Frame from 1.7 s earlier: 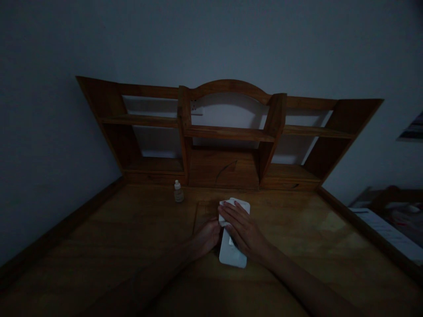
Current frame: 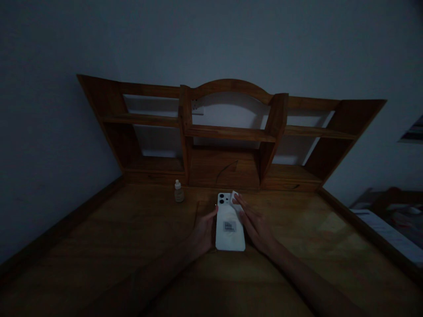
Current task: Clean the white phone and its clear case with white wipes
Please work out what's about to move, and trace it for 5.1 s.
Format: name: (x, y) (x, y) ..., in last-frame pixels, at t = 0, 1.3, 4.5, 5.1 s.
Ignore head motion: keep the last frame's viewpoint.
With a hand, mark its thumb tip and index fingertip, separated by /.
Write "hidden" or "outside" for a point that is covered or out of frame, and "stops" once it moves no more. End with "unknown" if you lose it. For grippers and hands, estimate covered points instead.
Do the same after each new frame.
white smartphone: (230, 222) hidden (218, 215) (224, 219)
white wipe: (237, 202) (230, 219) (226, 240) (217, 246)
right hand: (241, 215)/(234, 199) (235, 226)/(224, 214) (229, 259)/(214, 242) (226, 260)/(208, 245)

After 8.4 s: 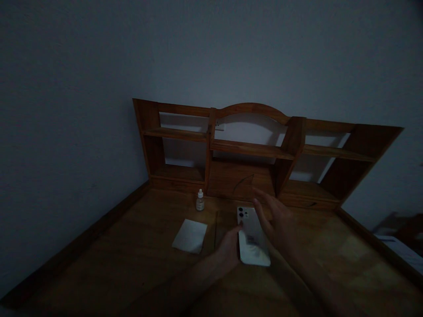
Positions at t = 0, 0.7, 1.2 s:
white smartphone: (252, 235) (237, 207) (274, 205)
left hand: (244, 218)/(257, 222) (229, 203)/(246, 206) (224, 215)/(221, 205)
right hand: (252, 206)/(250, 191) (247, 232)/(238, 211) (274, 212)/(273, 213)

